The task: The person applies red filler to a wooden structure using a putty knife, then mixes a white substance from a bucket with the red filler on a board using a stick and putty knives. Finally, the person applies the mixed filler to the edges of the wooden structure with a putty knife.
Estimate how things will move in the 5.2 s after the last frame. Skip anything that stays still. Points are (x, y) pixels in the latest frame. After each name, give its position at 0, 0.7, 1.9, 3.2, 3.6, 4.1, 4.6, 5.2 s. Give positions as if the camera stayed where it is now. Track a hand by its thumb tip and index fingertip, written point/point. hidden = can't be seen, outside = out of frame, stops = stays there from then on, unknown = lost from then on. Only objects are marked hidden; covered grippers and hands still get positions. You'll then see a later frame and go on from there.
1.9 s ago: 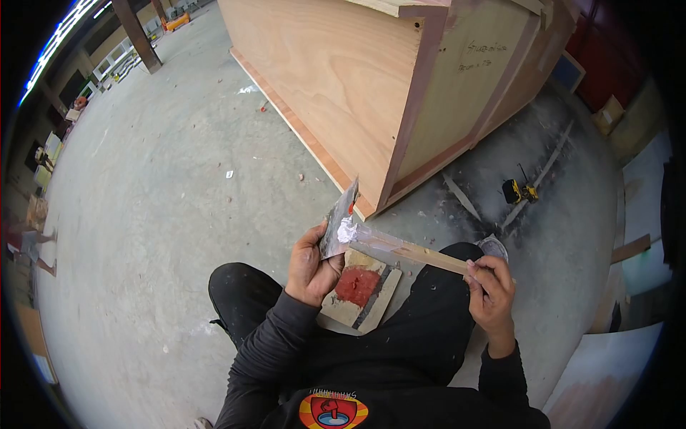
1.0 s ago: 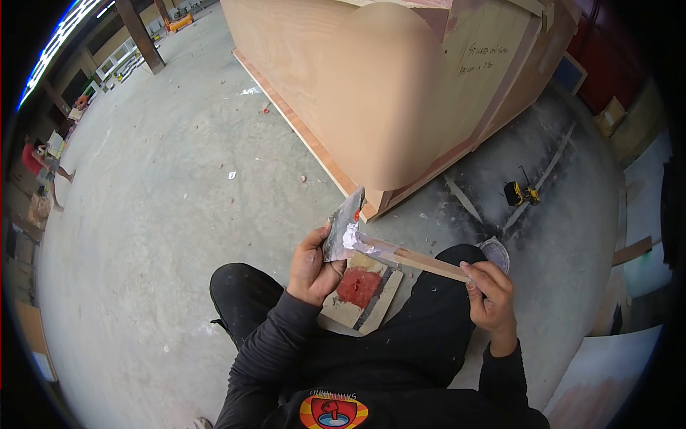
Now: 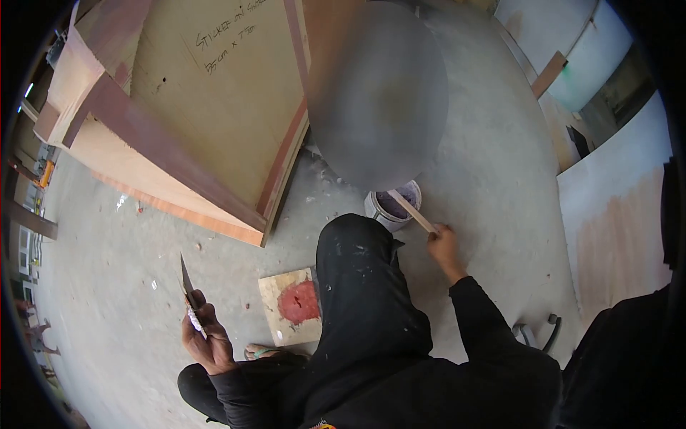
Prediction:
metal putty blade with red spot: (191, 297) (204, 298) (169, 313) (195, 309) (179, 317) (183, 308) (183, 310) (182, 322)
wooden stir stick: (413, 212) (398, 196) (368, 198) stops
metal putty blade: hidden hidden (232, 283) (199, 299) (198, 318) (247, 265) (237, 295) (194, 297)
left hand: (185, 313)/(191, 293) (190, 310)/(194, 290) (160, 330)/(161, 313) (177, 324)/(183, 303) (170, 333)/(173, 310) (165, 325)/(174, 302) (167, 321)/(167, 305) (172, 330)/(171, 316)
right hand: (432, 232)/(433, 224) (411, 223)/(412, 214) (232, 274)/(229, 255) (211, 298)/(198, 282) (230, 326)/(196, 330) (258, 273)/(245, 258) (265, 299)/(228, 301) (232, 317)/(199, 317)

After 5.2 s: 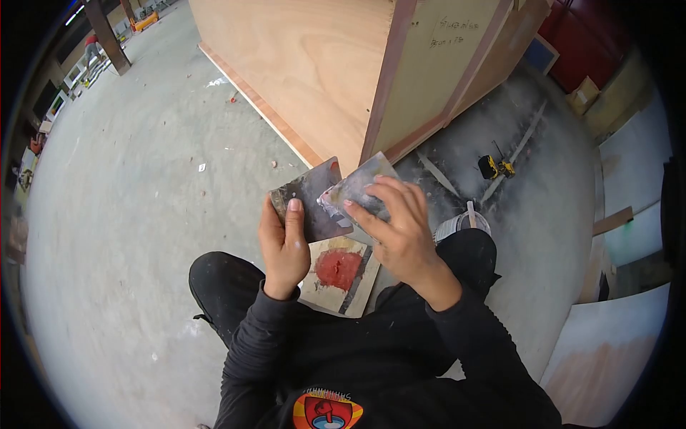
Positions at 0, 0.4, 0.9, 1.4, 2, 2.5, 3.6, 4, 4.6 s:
metal putty blade with red spot: (312, 202) (310, 201) (307, 201) (315, 202) (294, 195) (300, 202) (302, 197) (300, 199) (296, 199)
metal putty blade: (361, 187) (371, 198) (372, 208) (352, 210) (363, 213) (350, 195) (358, 201) (370, 189) (331, 204)
left hand: (296, 201)/(298, 189) (288, 200)/(295, 189) (285, 199)/(290, 187) (305, 211)/(308, 202) (266, 198)/(271, 182) (277, 198)/(284, 187) (284, 199)/(286, 189) (277, 201)/(280, 191) (283, 199)/(287, 190)
right hand: (378, 227)/(357, 206) (380, 234)/(361, 216) (386, 234)/(366, 207) (368, 245)/(346, 227) (377, 239)/(356, 217) (371, 231)/(342, 208) (379, 239)/(351, 219) (394, 220)/(370, 194) (362, 240)/(331, 210)

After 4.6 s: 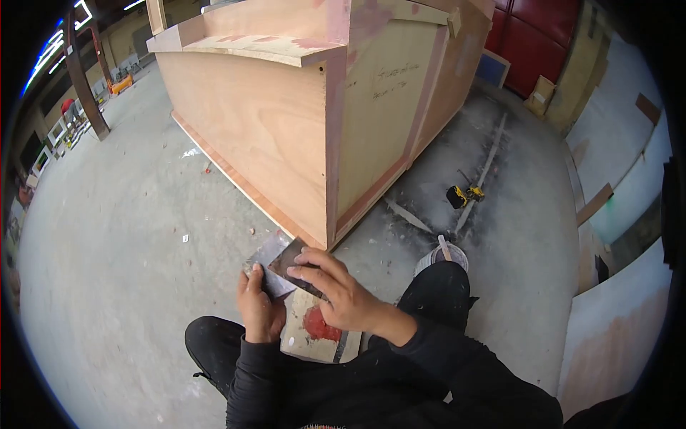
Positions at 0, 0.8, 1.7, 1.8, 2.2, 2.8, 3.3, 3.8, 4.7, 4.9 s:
metal putty blade with red spot: (268, 264) (266, 265) (272, 266) (277, 268) (281, 267) (274, 267) (277, 268) (276, 268) (262, 263) (280, 268)
metal putty blade: (295, 266) (306, 265) (305, 266) (308, 267) (324, 253) (317, 240) (303, 263) (316, 249) (312, 288) (314, 259)
left hand: (257, 265)/(260, 257) (251, 266)/(256, 258) (258, 265)/(262, 256) (266, 267)/(268, 256) (263, 271)/(266, 261) (261, 270)/(262, 265) (257, 266)/(263, 257) (262, 270)/(263, 260) (249, 274)/(246, 262) (258, 266)/(264, 257)
right hand: (328, 292)/(294, 271) (334, 294)/(305, 277) (334, 296)/(306, 273) (334, 297)/(306, 275) (347, 287)/(318, 270) (351, 269)/(319, 253) (335, 289)/(303, 269) (345, 282)/(311, 266) (340, 299)/(314, 291) (341, 286)/(312, 263)

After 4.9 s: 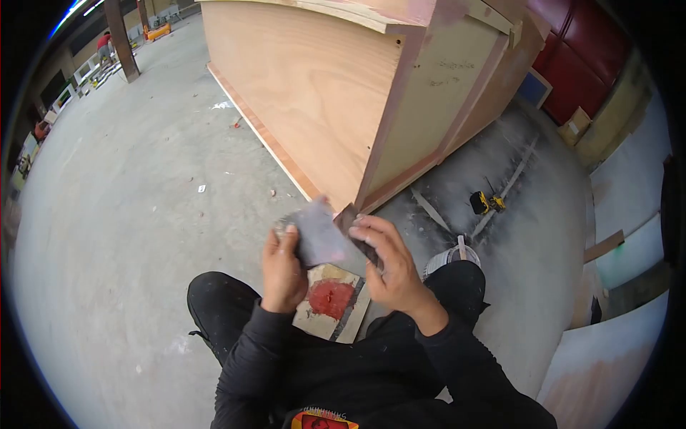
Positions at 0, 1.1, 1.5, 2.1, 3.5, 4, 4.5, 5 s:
metal putty blade with red spot: (313, 233) (308, 226) (298, 223) (277, 216) (269, 225) (269, 224) (276, 226) (285, 226)
metal putty blade: (356, 230) (381, 227) (341, 262) (369, 179) (393, 64) (392, 71) (384, 80) (387, 71)
left hand: (290, 226)/(297, 218) (285, 226)/(290, 218) (280, 235)/(280, 226) (248, 219)/(252, 204) (242, 224)/(250, 209) (243, 226)/(250, 210) (249, 224)/(257, 209) (261, 223)/(268, 207)
right hand: (376, 262)/(356, 232) (396, 257)/(378, 229) (369, 280)/(342, 267) (368, 220)/(356, 192) (371, 85)/(374, 74) (365, 104)/(370, 90) (372, 100)/(377, 86) (379, 97)/(382, 78)

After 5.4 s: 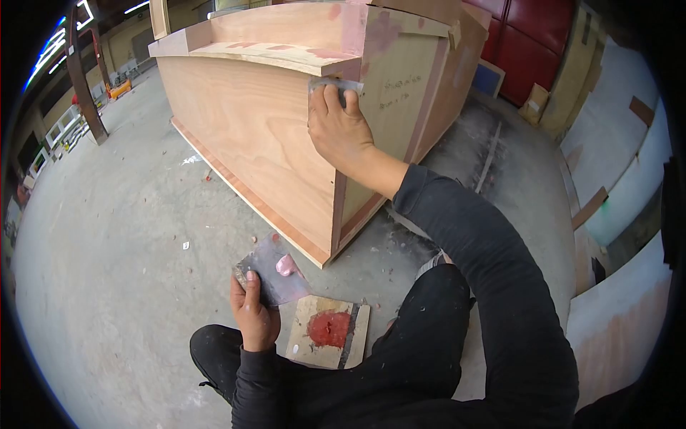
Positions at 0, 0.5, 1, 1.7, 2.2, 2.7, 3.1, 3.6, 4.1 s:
metal putty blade with red spot: (272, 272) (270, 272) (269, 272) (268, 271) (263, 273) (285, 266) (277, 264) (281, 266) (248, 261)
metal putty blade: (336, 91) (329, 121) (329, 121) (349, 158) (315, 230) (352, 236) (349, 264) (314, 243) (312, 284)
right hand: (326, 119)/(326, 95) (330, 145)/(328, 129) (330, 149)/(324, 126) (332, 189)/(335, 181) (318, 234)/(314, 229) (358, 237)/(355, 228) (356, 267)/(350, 262) (342, 258)/(314, 250) (331, 293)/(306, 289)

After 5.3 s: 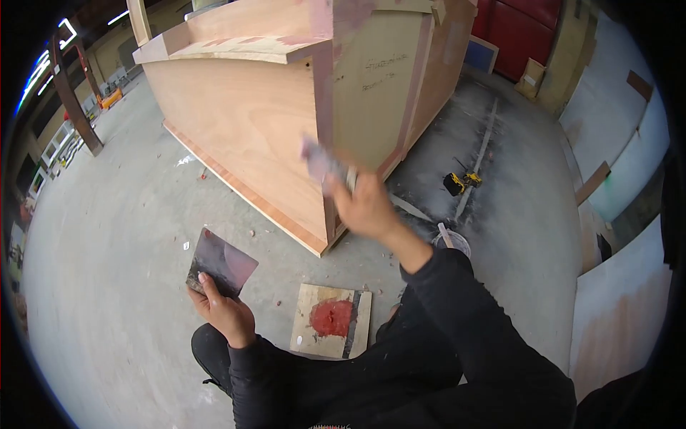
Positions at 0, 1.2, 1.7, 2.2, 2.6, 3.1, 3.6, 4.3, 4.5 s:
metal putty blade with red spot: (222, 265) (236, 262) (246, 257) (244, 260) (232, 270) (241, 264) (266, 249) (257, 254) (222, 256)
metal putty blade: (325, 163) (330, 62) (340, 72) (337, 63) (340, 63) (319, 73) (291, 253) (286, 235) (284, 269)
left hand: (200, 276)/(202, 267) (212, 270)/(215, 261) (223, 263)/(224, 253) (221, 267)/(223, 256) (209, 278)/(211, 268) (219, 271)/(221, 261) (253, 258)/(260, 247) (239, 260)/(239, 251) (202, 267)/(203, 257)
right hand: (335, 178)/(331, 166) (330, 76)/(334, 61) (340, 86)/(338, 70) (339, 74)/(337, 61) (339, 74)/(340, 59) (323, 90)/(327, 67) (303, 283)/(288, 249) (309, 255)/(287, 244) (306, 267)/(286, 264)

